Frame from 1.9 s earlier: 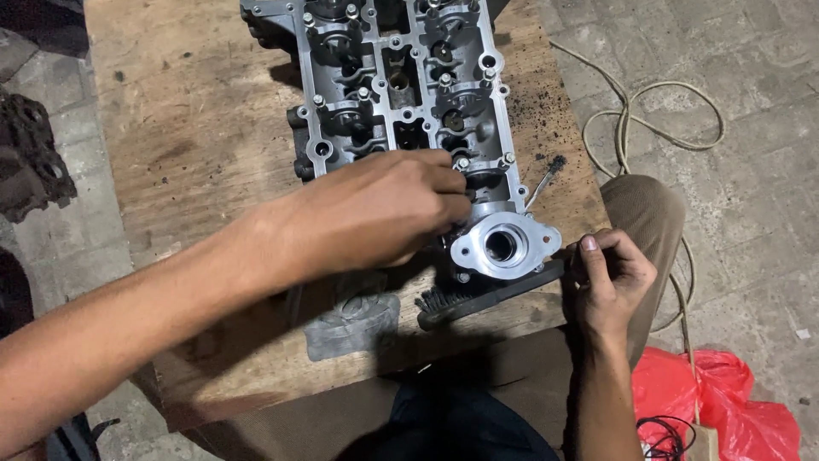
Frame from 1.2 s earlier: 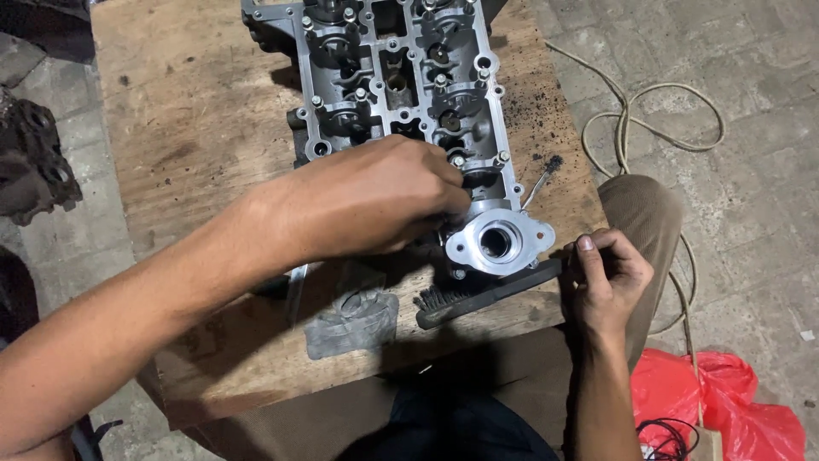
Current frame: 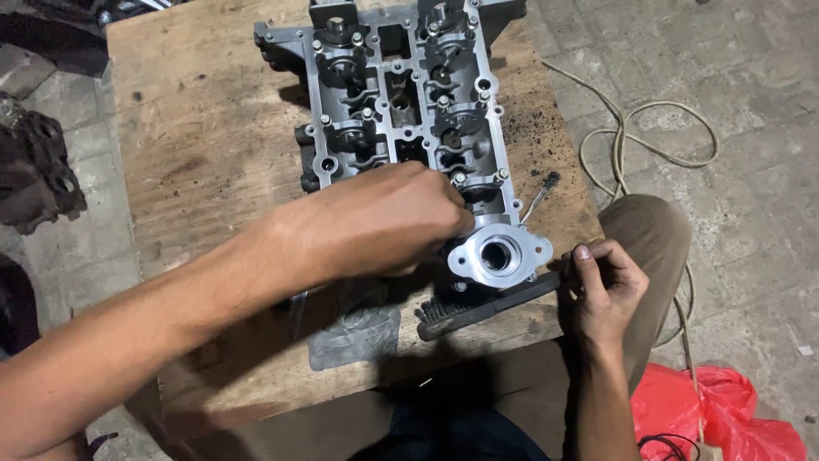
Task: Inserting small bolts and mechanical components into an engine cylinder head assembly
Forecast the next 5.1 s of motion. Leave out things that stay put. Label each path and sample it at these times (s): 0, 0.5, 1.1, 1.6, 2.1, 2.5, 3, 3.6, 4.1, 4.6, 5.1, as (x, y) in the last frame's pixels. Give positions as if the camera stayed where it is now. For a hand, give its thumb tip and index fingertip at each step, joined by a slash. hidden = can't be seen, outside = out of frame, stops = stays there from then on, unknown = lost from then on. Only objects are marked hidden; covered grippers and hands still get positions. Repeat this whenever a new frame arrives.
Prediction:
left hand: (433, 230)/(436, 241) (403, 226)/(422, 200) (391, 218)/(406, 196) (368, 201)/(387, 188) (357, 206)/(371, 184) (407, 233)/(426, 208) (428, 251)/(455, 224) (437, 239)/(450, 225) (438, 249)/(462, 227) (447, 247)/(458, 226) (440, 243)/(452, 235)
right hand: (579, 251)/(579, 268) (448, 247)/(485, 223) (450, 236)/(467, 216) (442, 233)/(450, 231) (445, 219)/(458, 227) (449, 245)/(472, 225) (594, 258)/(604, 263) (567, 260)/(568, 265) (559, 264)/(563, 262) (562, 264)/(564, 267) (555, 259)/(555, 275)

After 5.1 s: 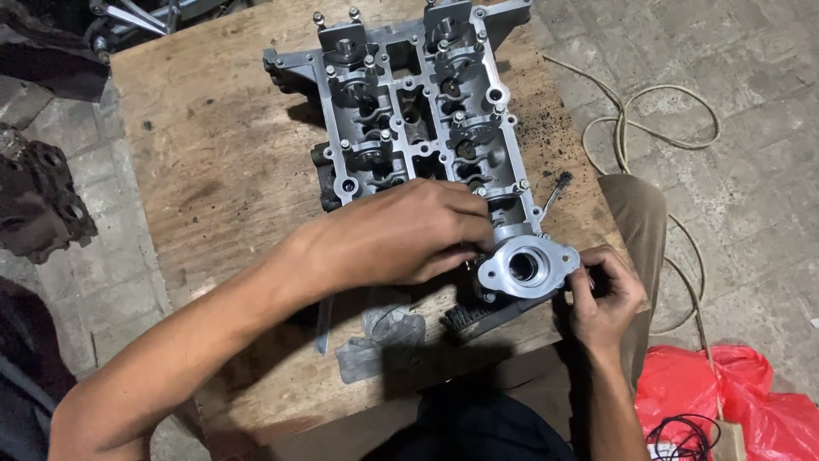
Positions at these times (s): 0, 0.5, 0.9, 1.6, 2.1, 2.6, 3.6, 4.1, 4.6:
left hand: (465, 253)/(477, 245) (452, 247)/(468, 242) (457, 237)/(479, 240) (457, 243)/(473, 243) (461, 250)/(470, 253) (464, 252)/(468, 256) (432, 229)/(457, 241) (448, 237)/(465, 235) (457, 225)/(464, 236)

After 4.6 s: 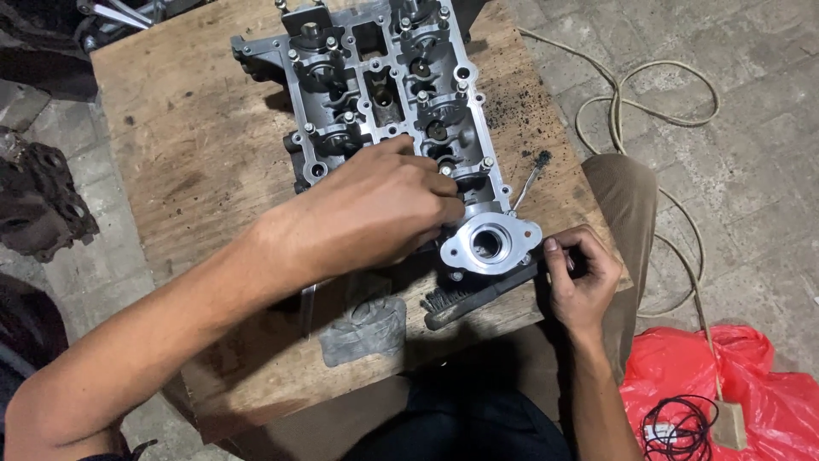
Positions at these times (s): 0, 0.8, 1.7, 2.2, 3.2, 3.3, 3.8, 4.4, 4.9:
left hand: (424, 211)/(433, 222) (419, 247)/(448, 231) (429, 230)/(417, 236) (428, 239)/(424, 233) (423, 234)/(420, 233) (425, 213)/(410, 229) (325, 165)/(327, 145) (253, 141)/(243, 123) (195, 104)/(191, 104)
right hand: (550, 244)/(553, 254) (548, 246)/(553, 257) (547, 248)/(552, 256) (549, 248)/(554, 258) (549, 247)/(552, 255) (549, 247)/(552, 255) (466, 235)/(478, 224) (430, 225)/(441, 244) (414, 225)/(425, 228)

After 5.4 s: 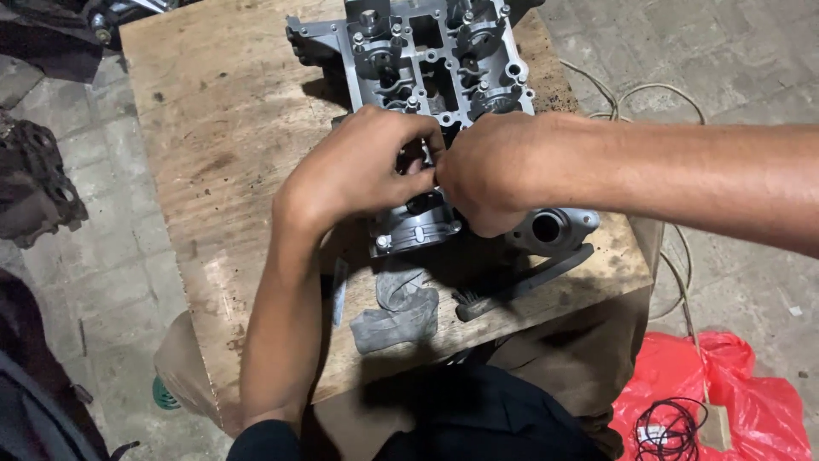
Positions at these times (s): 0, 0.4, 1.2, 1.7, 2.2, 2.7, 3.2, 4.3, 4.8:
left hand: (420, 178)/(434, 155) (438, 141)/(437, 156) (446, 141)/(438, 159) (446, 144)/(435, 158) (445, 139)/(436, 157) (447, 137)/(436, 156) (447, 135)/(433, 152) (442, 146)/(433, 142) (429, 154)/(435, 143)
right hand: (500, 206)/(506, 216) (495, 214)/(499, 214) (494, 215)/(495, 214) (501, 204)/(500, 206) (498, 215)/(499, 216) (501, 206)/(501, 208) (513, 197)/(516, 204) (510, 195)/(527, 213) (519, 205)/(508, 223)

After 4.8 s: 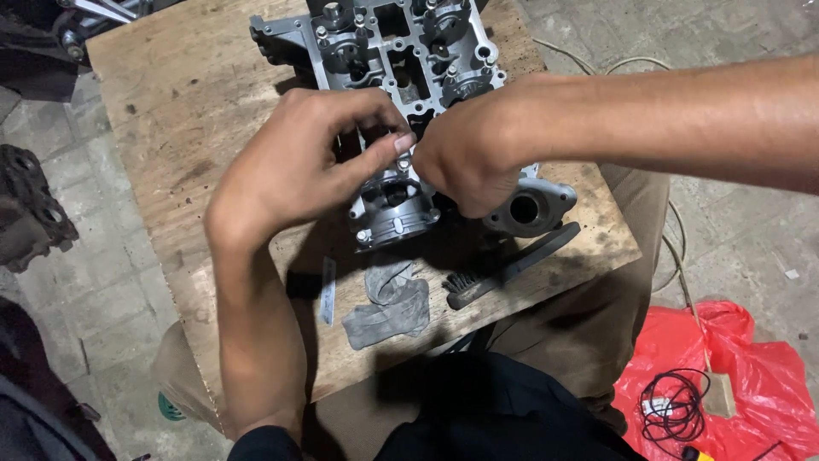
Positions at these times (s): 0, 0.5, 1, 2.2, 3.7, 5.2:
left hand: (397, 147)/(403, 135) (382, 147)/(378, 126) (382, 154)/(384, 133) (384, 155)/(389, 135) (392, 160)/(391, 139) (425, 315)/(423, 313)
right hand: (494, 191)/(486, 210) (486, 187)/(502, 204) (477, 186)/(486, 206) (469, 210)/(474, 225) (477, 197)/(478, 207) (483, 204)/(482, 214)

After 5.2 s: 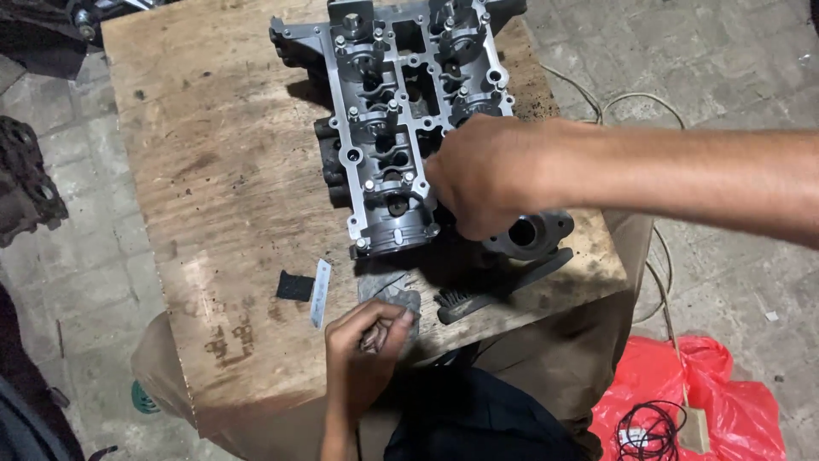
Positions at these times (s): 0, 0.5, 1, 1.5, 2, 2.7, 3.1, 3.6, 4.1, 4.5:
grey cloth rag: (394, 305) (394, 305) (394, 305) (378, 314) (383, 350) (389, 353) (369, 373) (396, 329) (370, 358) (376, 371)
small steel hex bolt: hidden hidden (451, 306) (411, 341) hidden hidden hidden (374, 321) hidden hidden
left hand: (413, 321)/(411, 320) (396, 299)/(398, 300) (442, 329)/(434, 306) (403, 341)/(398, 334) (386, 347)/(393, 330) (376, 345)/(388, 322) (382, 349)/(388, 312) (356, 313)/(365, 316) (361, 322)/(379, 327) (351, 325)/(373, 330)
right hand: (481, 218)/(479, 228) (516, 217)/(515, 220) (462, 318)/(467, 279) (393, 332)/(391, 322) (408, 334)/(413, 304) (411, 316)/(416, 307) (413, 335)/(409, 320) (447, 290)/(433, 281) (394, 314)/(400, 309) (390, 336)/(403, 322)

